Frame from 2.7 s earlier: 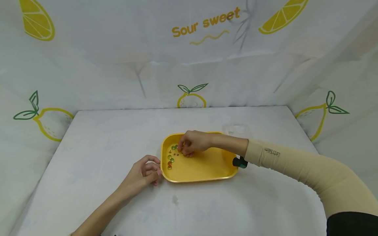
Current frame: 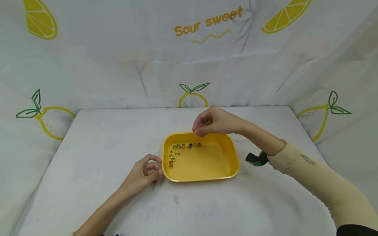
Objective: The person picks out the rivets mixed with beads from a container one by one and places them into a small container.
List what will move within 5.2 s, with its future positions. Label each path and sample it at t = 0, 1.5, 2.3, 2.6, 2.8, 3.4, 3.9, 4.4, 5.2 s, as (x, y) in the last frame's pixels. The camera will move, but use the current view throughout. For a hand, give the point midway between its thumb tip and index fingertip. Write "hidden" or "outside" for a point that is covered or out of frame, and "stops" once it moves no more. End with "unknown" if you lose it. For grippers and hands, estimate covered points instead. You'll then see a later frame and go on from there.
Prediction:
small metal rivet: (194, 132) (228, 116) (242, 113) (244, 113) (245, 115) (245, 117) (244, 118) (245, 119) (241, 129)
right hand: (200, 134) (233, 116) (248, 113) (251, 114) (252, 115) (253, 117) (252, 119) stops

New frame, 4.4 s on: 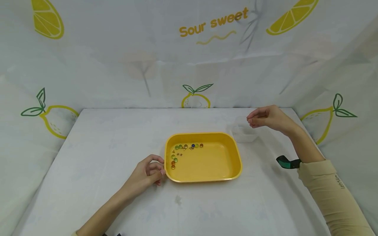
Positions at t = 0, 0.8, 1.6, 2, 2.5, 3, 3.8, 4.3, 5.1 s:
small metal rivet: (248, 121) (244, 131) stops
right hand: (255, 120) (254, 121) (248, 117) (242, 118) (230, 120) (216, 124) (197, 137) (188, 147) (185, 152)

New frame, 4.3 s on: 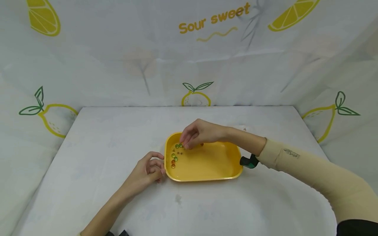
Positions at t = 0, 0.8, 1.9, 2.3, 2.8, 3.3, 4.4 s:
small metal rivet: (181, 153) hidden hidden hidden (181, 154) (182, 154) (185, 144)
right hand: (188, 146) (185, 151) (185, 155) (186, 156) (188, 157) (188, 156) (191, 143)

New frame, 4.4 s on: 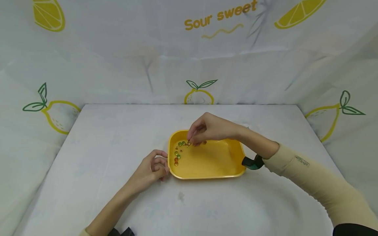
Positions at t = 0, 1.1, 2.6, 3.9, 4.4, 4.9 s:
small metal rivet: (188, 142) (223, 124) (252, 123) (249, 123) (247, 129) (247, 129)
right hand: (195, 142) (231, 124) (258, 118) (255, 119) (251, 114) (243, 118)

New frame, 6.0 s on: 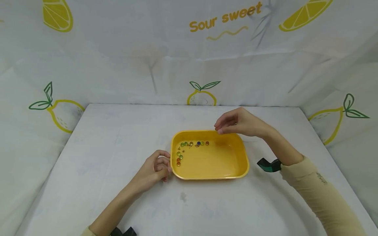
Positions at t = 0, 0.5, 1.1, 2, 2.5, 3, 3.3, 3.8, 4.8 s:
right hand: (222, 131) (210, 141) (205, 145) (203, 148) (203, 148) (204, 150) (204, 152) (202, 154) (207, 147)

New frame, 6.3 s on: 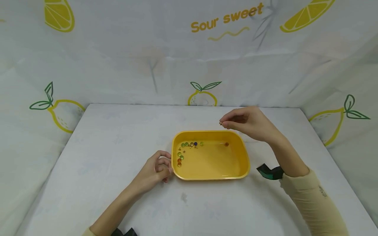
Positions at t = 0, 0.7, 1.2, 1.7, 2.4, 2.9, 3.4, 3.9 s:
small metal rivet: (220, 123) (245, 114) (252, 118) (250, 122) (249, 124) (250, 131) stops
right hand: (227, 126) (252, 115) (259, 119) (257, 123) (255, 123) (255, 123) (254, 118) (245, 119)

